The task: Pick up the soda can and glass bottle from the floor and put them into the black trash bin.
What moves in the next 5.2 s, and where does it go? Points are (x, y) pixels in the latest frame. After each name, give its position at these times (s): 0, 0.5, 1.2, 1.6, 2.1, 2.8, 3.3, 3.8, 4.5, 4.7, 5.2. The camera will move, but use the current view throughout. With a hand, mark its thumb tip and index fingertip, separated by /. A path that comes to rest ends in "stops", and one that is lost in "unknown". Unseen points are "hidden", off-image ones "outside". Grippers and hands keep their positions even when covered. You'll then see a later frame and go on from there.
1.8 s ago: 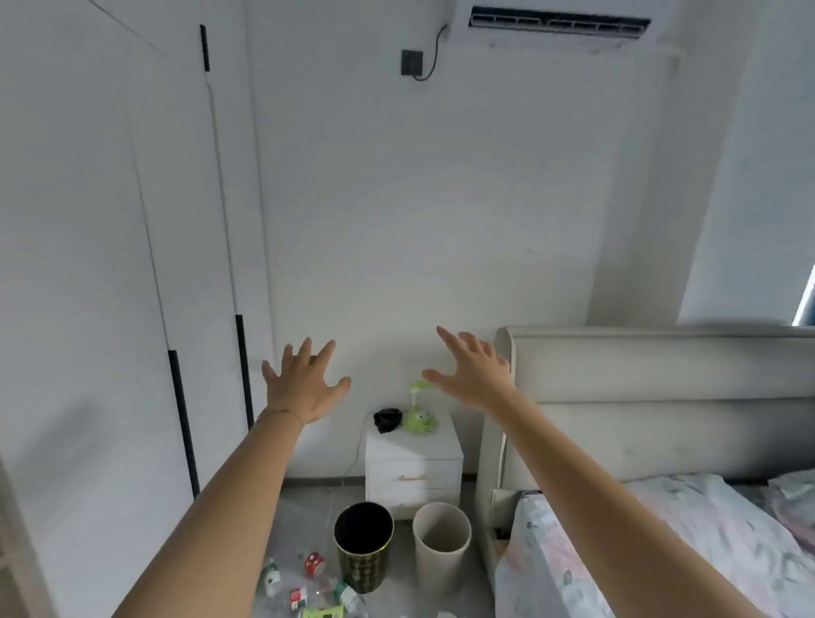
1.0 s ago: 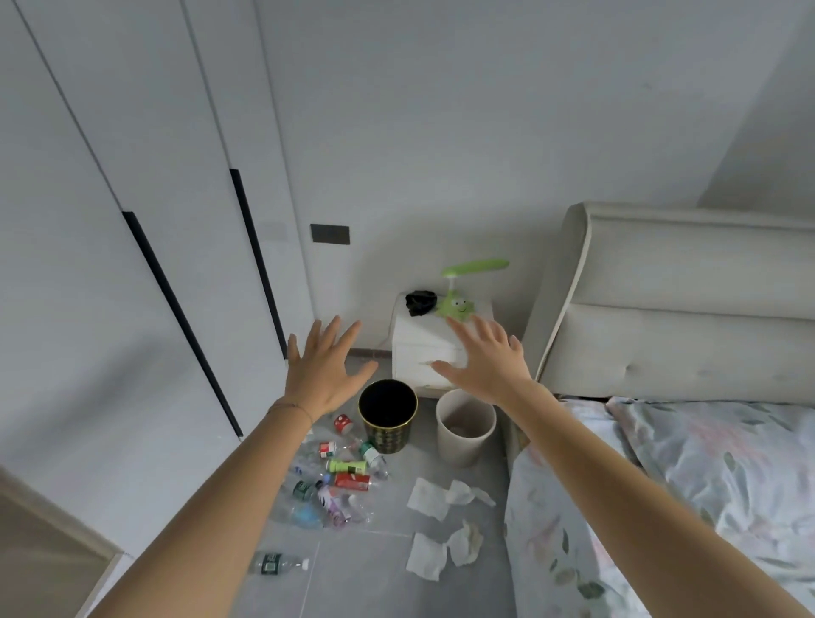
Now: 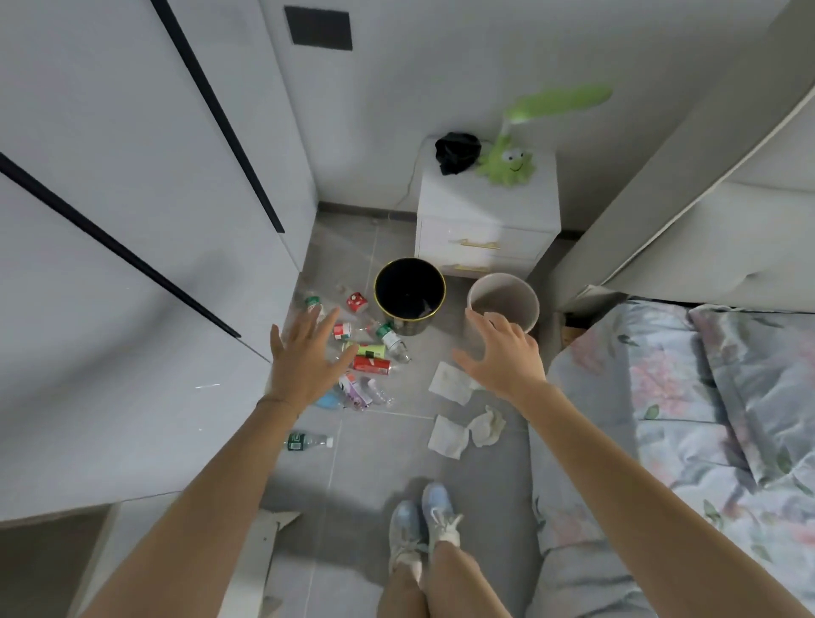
red soda can: (372, 364) (372, 364) (372, 364) (372, 364) (372, 364) (379, 370) (372, 335) (387, 286) (403, 310) (397, 314) (414, 299)
glass bottle with green and white label: (392, 342) (392, 342) (392, 342) (392, 342) (392, 342) (391, 343) (401, 330) (416, 282) (416, 312) (412, 314) (400, 299)
left hand: (357, 345)/(339, 307) (359, 337)/(340, 314) (342, 334)/(334, 317) (362, 348)/(357, 336) (371, 365)/(372, 359) (368, 373)/(368, 362) (378, 337)/(367, 324) (396, 289)/(386, 269) (406, 305)/(401, 290) (399, 306)/(399, 295) (390, 304)/(385, 289)
right hand: (455, 346)/(471, 305) (424, 329)/(438, 302) (382, 336)/(397, 316) (383, 353)/(393, 333) (395, 360)/(403, 340) (401, 357)/(407, 347) (404, 323)/(411, 318) (422, 274)/(430, 269) (412, 305)/(415, 295) (414, 308)/(417, 296) (406, 307)/(412, 293)

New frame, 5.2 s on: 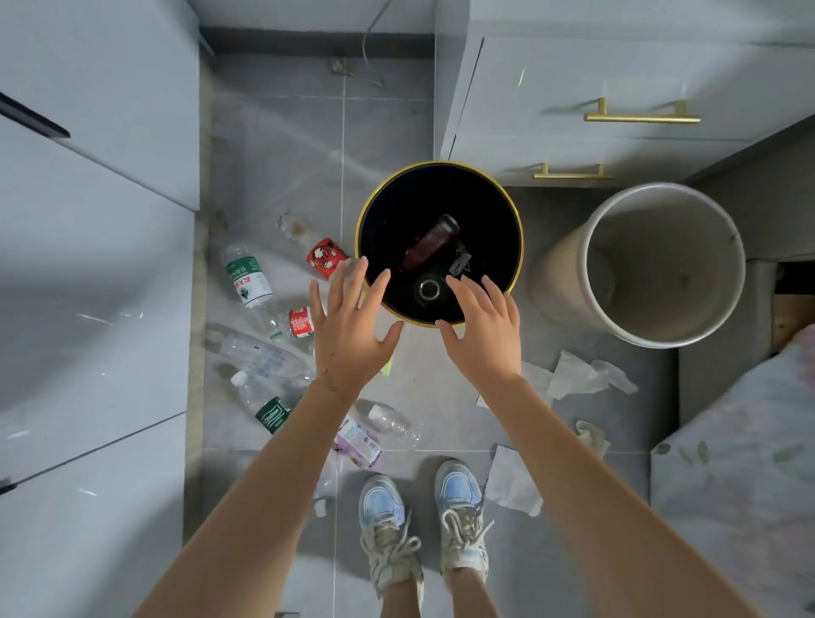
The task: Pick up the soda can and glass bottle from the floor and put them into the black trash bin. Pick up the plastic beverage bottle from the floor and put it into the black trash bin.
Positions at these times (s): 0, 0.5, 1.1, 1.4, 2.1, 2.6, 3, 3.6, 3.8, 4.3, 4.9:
purple-label bottle with black cap: (357, 441) (357, 441) (357, 441) (357, 441) (331, 436) (292, 363) (359, 280) (411, 244) (409, 266) (407, 288) (396, 249)
lime green bottle: (386, 366) (386, 366) (386, 366) (386, 366) (358, 382) (357, 327) (419, 260) (460, 247) (455, 269) (442, 287) (433, 298)
left hand: (401, 315)/(383, 273) (329, 401)/(308, 346) (317, 434)/(292, 405) (331, 422)/(302, 414) (330, 421)/(305, 421) (310, 360)/(261, 329) (389, 290)/(337, 235) (431, 263)/(402, 207) (431, 280)/(416, 248) (416, 294)/(410, 274) (400, 302)/(392, 278)
right hand: (441, 317)/(454, 276) (401, 401)/(408, 340) (357, 404)/(361, 358) (366, 398)/(365, 353) (371, 419)/(381, 388) (372, 410)/(365, 353) (422, 339)/(427, 279) (444, 262)/(466, 216) (444, 281)/(466, 242) (430, 306)/(443, 270) (429, 303)/(446, 274)

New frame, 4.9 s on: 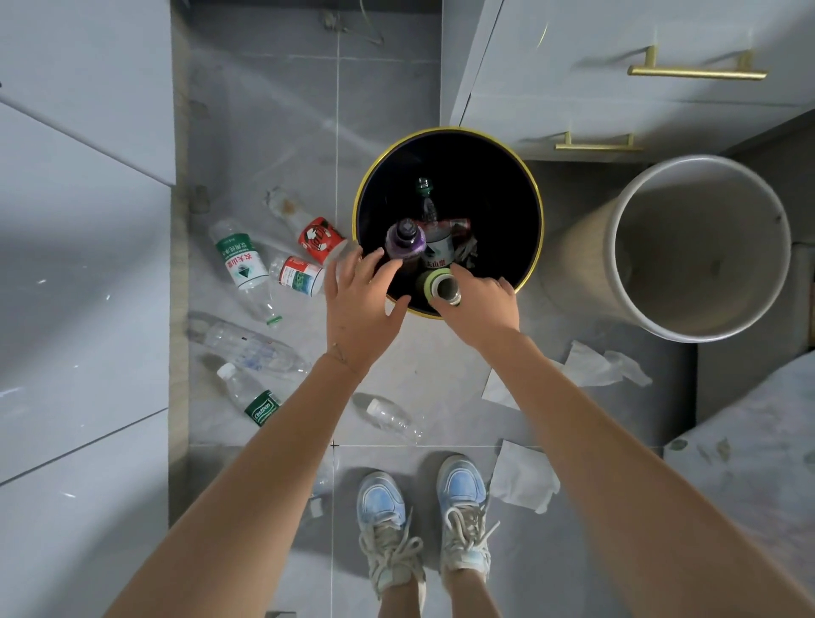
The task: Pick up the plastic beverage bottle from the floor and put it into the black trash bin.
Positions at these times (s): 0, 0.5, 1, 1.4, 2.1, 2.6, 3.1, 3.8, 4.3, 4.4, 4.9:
clear plastic cup with blue print: (321, 474) (321, 474) (321, 474) (321, 474) (307, 482) (306, 460) (309, 426) (347, 355) (389, 245) (397, 241) (416, 255)
small clear bottle with white cap: (393, 419) (393, 419) (393, 419) (393, 419) (377, 415) (365, 446) (388, 431) (407, 342) (484, 271) (484, 274) (465, 280)
left hand: (404, 292)/(394, 264) (356, 344)/(336, 302) (308, 432)/(280, 389) (297, 479)/(264, 444) (317, 497)/(294, 462) (321, 471)/(286, 457) (323, 436)/(295, 428) (360, 396)/(346, 368) (404, 285)/(352, 246) (404, 286)/(352, 243) (418, 279)/(407, 205)
right hand: (436, 293)/(455, 260) (403, 318)/(420, 266) (383, 422)/(372, 367) (375, 435)/(370, 388) (375, 426)/(367, 390) (360, 452)/(364, 416) (376, 442)/(388, 403) (380, 367)/(404, 318) (479, 268)/(521, 246) (482, 272)/(516, 252) (472, 279)/(484, 258)

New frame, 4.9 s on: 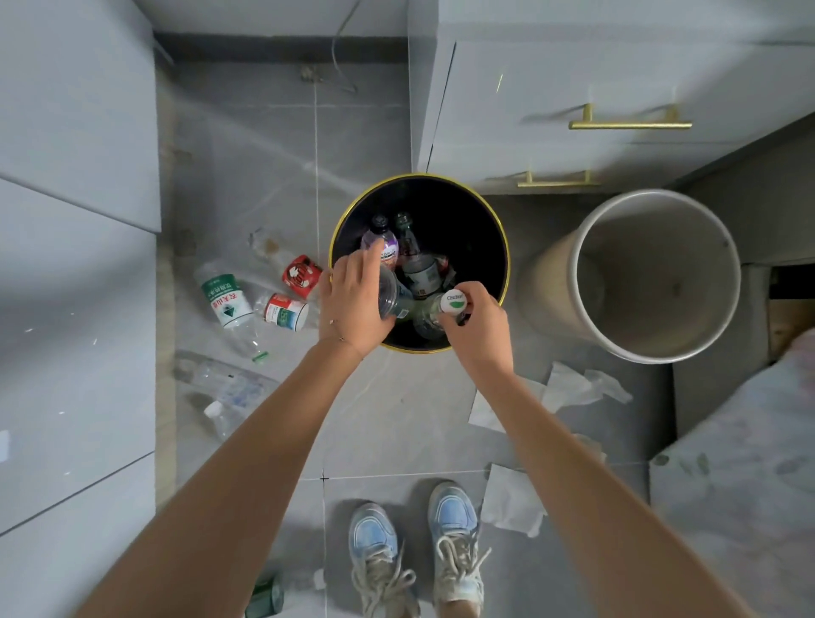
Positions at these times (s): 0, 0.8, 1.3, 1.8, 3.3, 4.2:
small clear bottle with white cap: (439, 312) (418, 321) (435, 319) stops
water bottle with dark green label: (271, 595) (271, 595) (271, 595) (271, 595) (223, 581) (164, 567)
water bottle with dark green label: (224, 418) (224, 418) (224, 418) (224, 418) (224, 418) (238, 502)
left hand: (392, 316)/(376, 247) (355, 335)/(333, 294) (276, 426)/(243, 383) (228, 593)/(181, 562) (248, 571)/(217, 566) (203, 553)/(159, 555)
right hand: (442, 314)/(452, 293) (427, 329)/(436, 306) (354, 392)/(357, 333) (295, 521)/(278, 468) (251, 515)/(245, 467) (235, 540)/(246, 486)

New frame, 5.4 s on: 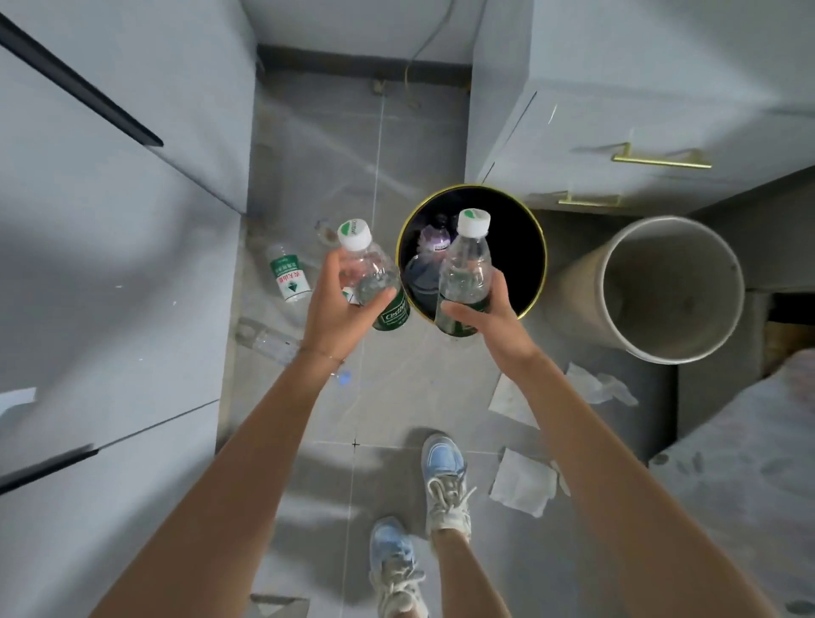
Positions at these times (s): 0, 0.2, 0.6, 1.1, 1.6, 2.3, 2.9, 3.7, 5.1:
water bottle with dark green label: (374, 278) (412, 261) (453, 245) (473, 231) (466, 267) (471, 281) stops
water bottle with dark green label: (465, 278) (489, 260) (510, 265) (507, 258) (506, 277) (509, 284) stops
clear bottle with blue cap: (280, 347) (280, 347) (280, 347) (280, 347) (280, 347) (280, 347) (280, 347) (280, 347) (299, 268)
clear bottle with red and white label: (343, 296) (343, 296) (343, 296) (343, 296) (343, 296) (343, 296) (343, 296) (343, 296) (370, 250)
left hand: (395, 290)/(360, 255) (431, 276)/(405, 242) (462, 265)/(448, 227) (480, 250)/(472, 215) (470, 281)/(466, 254) (399, 310)/(380, 263) (308, 365)/(277, 330) (294, 391)/(307, 354) (342, 284)/(288, 250)
right hand: (439, 310)/(461, 272) (476, 267)/(499, 251) (484, 280)/(513, 251) (495, 262)/(517, 243) (496, 273)/(511, 259) (439, 307)/(459, 258) (357, 330)/(354, 287) (364, 324)/(364, 294) (396, 259)/(402, 252)

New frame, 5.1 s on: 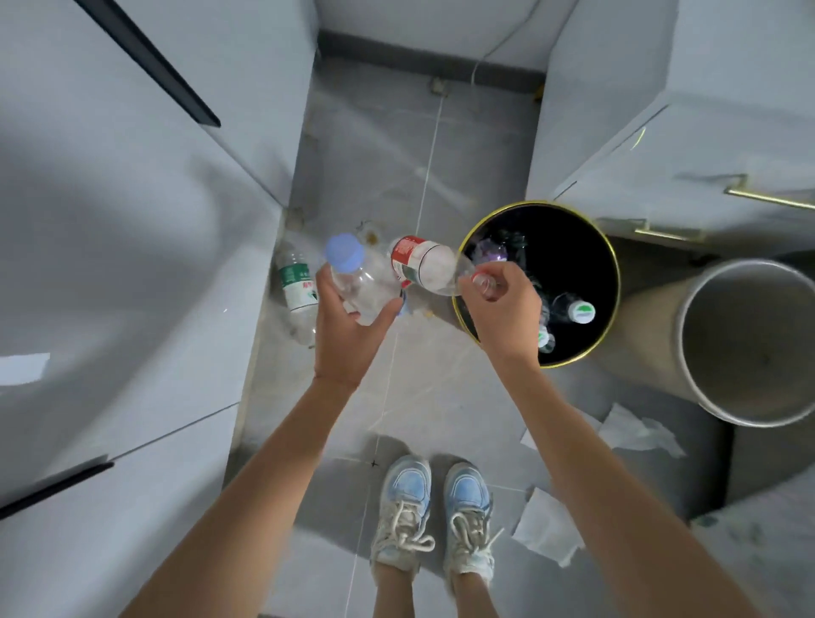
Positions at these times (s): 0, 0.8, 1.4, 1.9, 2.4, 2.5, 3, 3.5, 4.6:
clear bottle with blue cap: (359, 280) (501, 258) (523, 247) (525, 251) (497, 278) (495, 278) (484, 289) stops
clear bottle with red and white label: (433, 265) (570, 263) (567, 268) stops
plastic water bottle with green and white label: (298, 289) (298, 289) (298, 289) (298, 289) (298, 289) (298, 289) (298, 289) (298, 289) (348, 272)
clear bottle with red label and yellow neck: (382, 255) (382, 255) (382, 255) (382, 255) (382, 255) (382, 255) (382, 255) (382, 255) (382, 273)
left hand: (401, 301)/(349, 258) (515, 288)/(495, 233) (528, 273)/(521, 219) (511, 273)/(514, 220) (499, 332)/(484, 266) (491, 331)/(482, 267) (478, 369)/(478, 290) (409, 332)/(385, 277) (367, 297)/(342, 294)
right hand: (466, 281)/(474, 274) (599, 285)/(612, 272) (580, 269)/(593, 254) (550, 277)/(550, 244) (513, 291)/(517, 267) (518, 291)/(530, 268) (522, 321)/(537, 272) (465, 299)/(472, 251) (380, 302)/(405, 268)

